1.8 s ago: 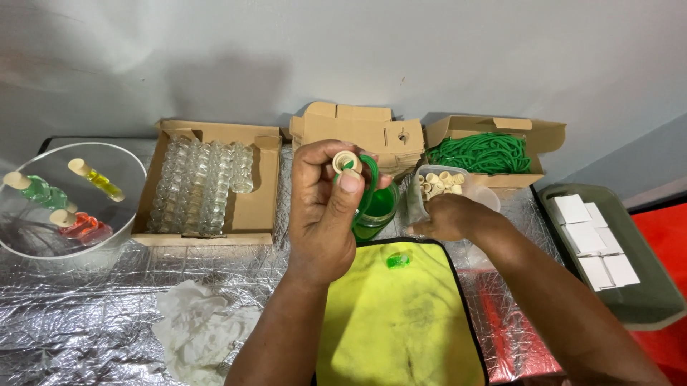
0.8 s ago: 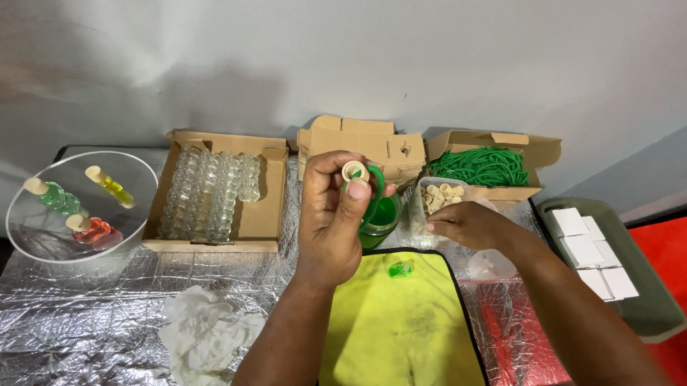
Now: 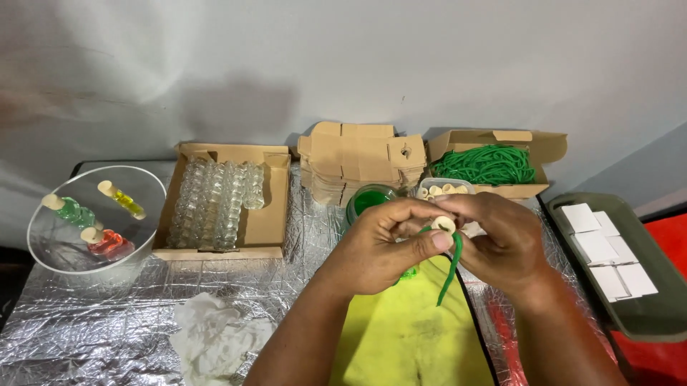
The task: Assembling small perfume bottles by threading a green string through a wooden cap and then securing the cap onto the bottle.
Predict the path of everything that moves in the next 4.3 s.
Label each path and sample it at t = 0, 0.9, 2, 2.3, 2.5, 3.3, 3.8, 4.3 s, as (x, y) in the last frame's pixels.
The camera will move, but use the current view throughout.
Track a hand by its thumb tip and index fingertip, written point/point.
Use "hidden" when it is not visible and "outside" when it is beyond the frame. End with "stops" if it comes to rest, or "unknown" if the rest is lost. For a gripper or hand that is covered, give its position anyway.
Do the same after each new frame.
wooden bottle cap: (443, 225) (385, 179) (434, 237) (427, 230) (419, 214) (389, 198) (500, 290) hidden
green string: (455, 255) (401, 221) (435, 238) (427, 231) (419, 216) (449, 232) (483, 283) (460, 218)
small wooden bead: hidden (350, 296) (471, 243) (455, 225) (443, 210) hidden hidden (462, 240)
left hand: (446, 241)/(448, 213) (391, 190)/(387, 173) (466, 242)/(458, 251) (460, 230)/(455, 228) (446, 210)/(451, 204) (410, 193)/(414, 197) (468, 270)/(468, 265) (466, 251)/(466, 247)
right hand: (435, 233)/(446, 199) (393, 267)/(385, 250) (463, 246)/(474, 248) (454, 231)/(458, 227) (439, 249)/(453, 201) (518, 246)/(510, 230) (482, 247)/(470, 232) (471, 225)/(463, 208)

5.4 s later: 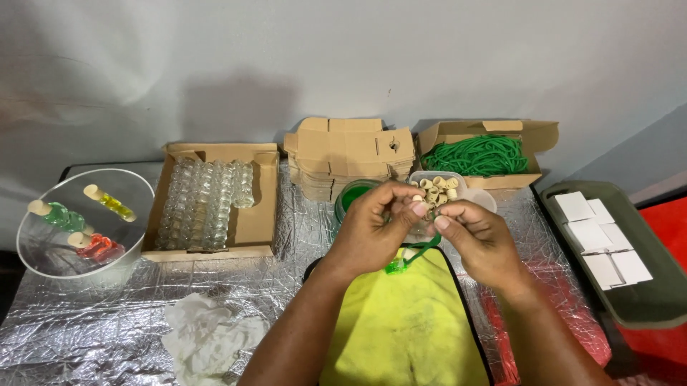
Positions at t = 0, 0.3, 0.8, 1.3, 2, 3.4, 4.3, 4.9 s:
wooden bottle cap: (409, 254) (412, 276) (426, 245) (412, 270) (415, 266) (423, 266) (407, 253) (413, 263)
green string: (427, 244) (429, 253) (436, 233) (434, 245) (435, 246) (442, 244) (422, 234) (434, 245)
small wooden bead: (418, 198) (416, 194) (420, 197) (423, 204) (425, 205) (435, 209) (427, 210) (425, 225)
left hand: (425, 210)/(425, 195) (420, 200)/(419, 184) (421, 200)/(430, 186) (425, 212)/(432, 192) (429, 216)/(431, 194) (430, 212)/(434, 205) (419, 205)/(418, 209) (423, 219)/(423, 220)
right hand: (438, 220)/(429, 219) (433, 222)/(420, 216) (445, 210)/(435, 200) (436, 212)/(435, 202) (437, 214)/(434, 205) (447, 217)/(442, 206) (429, 214)/(423, 200) (429, 221)/(415, 231)

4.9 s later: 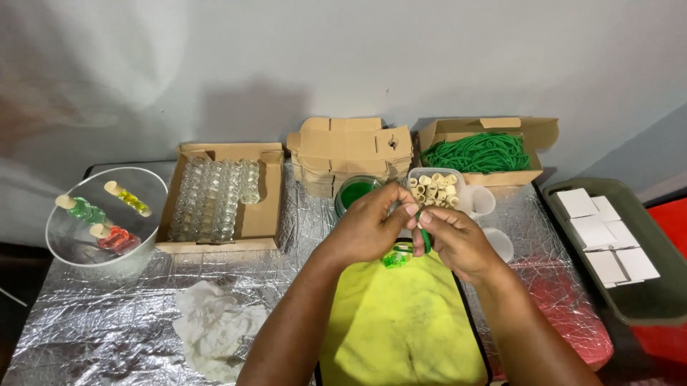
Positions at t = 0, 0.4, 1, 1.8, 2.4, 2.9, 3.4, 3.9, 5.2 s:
wooden bottle cap: (406, 253) (410, 260) (417, 270) (421, 268) (427, 259) (427, 252) (422, 254) hidden (433, 258)
green string: (425, 236) (429, 229) (425, 219) (416, 203) (410, 193) (407, 188) (405, 189) (442, 231) (437, 285)
small wooden bead: (419, 218) (424, 216) (425, 221) (421, 227) (420, 230) (418, 234) (416, 242) hidden hidden
left hand: (413, 210)/(414, 211) (417, 192)/(418, 193) (409, 165)/(408, 168) (396, 147)/(395, 153) (390, 132)/(385, 139) (384, 122)/(381, 129) (384, 118)/(381, 125) (447, 253)/(439, 217) (407, 270)/(394, 252)
right hand: (422, 213)/(409, 224) (432, 206)/(414, 215) (432, 211)/(414, 218) (427, 217)/(410, 223) (425, 222)/(410, 228) (424, 225)/(408, 231) (422, 233)/(406, 239) (443, 241)/(430, 231) (438, 260)/(439, 244)

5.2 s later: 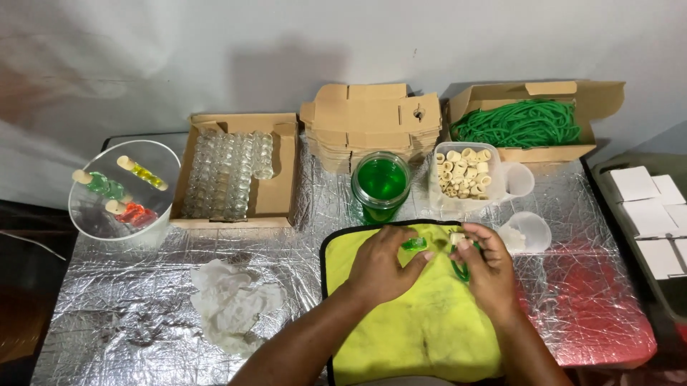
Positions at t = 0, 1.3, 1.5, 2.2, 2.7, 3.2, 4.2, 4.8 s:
wooden bottle cap: (458, 240) (444, 186) (443, 173) (448, 166) (451, 166) (458, 168) (466, 161) (475, 151)
green string: (460, 269) (477, 185) (472, 175) (465, 188) (472, 180) (482, 174) (495, 168) (503, 160)
small glass bottle of green perfume: (414, 244) (434, 206) (428, 187) (438, 186) (440, 188) (442, 182) (448, 175) (453, 164)
left hand: (429, 254)/(416, 234) (454, 219)/(460, 211) (442, 204)/(443, 206) (433, 186)/(449, 182) (434, 179)/(444, 176) (456, 192)/(456, 179) (458, 186)/(449, 172) (451, 180)/(444, 148)
right hand: (464, 243)/(465, 225) (458, 183)/(442, 168) (458, 170)/(438, 159) (462, 162)/(440, 156) (461, 168)/(447, 153) (464, 173)/(454, 156) (473, 165)/(464, 149) (480, 157)/(477, 138)

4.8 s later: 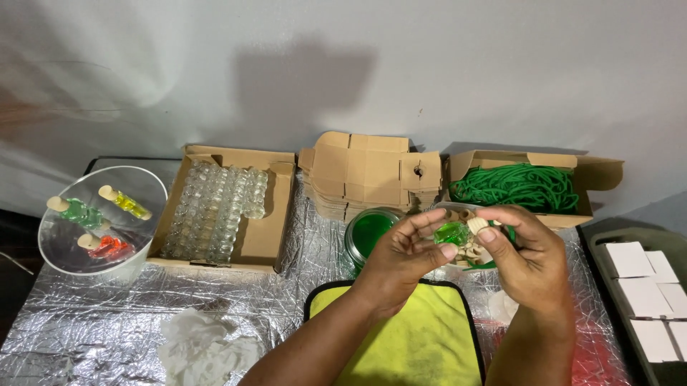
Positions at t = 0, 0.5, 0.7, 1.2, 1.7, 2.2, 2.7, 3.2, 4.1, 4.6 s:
left hand: (451, 254)/(446, 215) (462, 260)/(453, 215) (455, 254)/(449, 214) (454, 254)/(449, 219) (439, 233)/(451, 233) (453, 250)/(441, 210) (447, 248)/(447, 216) (442, 238)/(450, 236) (437, 231)/(446, 228) (453, 250)/(449, 220)

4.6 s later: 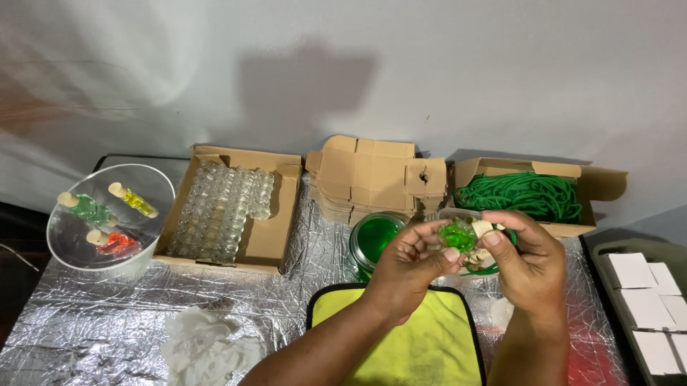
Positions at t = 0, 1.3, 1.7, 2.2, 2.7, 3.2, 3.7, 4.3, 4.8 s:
wooden bottle cap: (482, 228) (478, 230) (476, 231) (476, 230) (475, 233) (469, 228) (468, 235) stops
green string: (512, 240) (507, 239) (506, 240) (504, 239) (499, 241) (494, 233) (492, 241) stops
small wooden bead: (499, 226) (496, 228) (494, 228) (493, 228) (488, 225) (483, 221) (484, 234) (486, 232) (490, 237)
small glass bottle of green perfume: (458, 236) (455, 235) (452, 238) (454, 237) (452, 241) stops
left hand: (457, 255)/(453, 225) (453, 256)/(445, 221) (453, 259)/(446, 232) (447, 247)/(455, 230) (457, 264)/(448, 230) (451, 262)/(438, 227) (445, 256)/(440, 229) (450, 258)/(443, 234) (451, 258)/(445, 232)
right hand: (488, 236)/(486, 217) (485, 236)/(482, 218) (482, 237)/(480, 220) (483, 237)/(479, 219) (482, 237)/(479, 223) (474, 242)/(479, 208) (474, 245)/(473, 227) (469, 241)/(469, 220) (472, 243)/(474, 225)

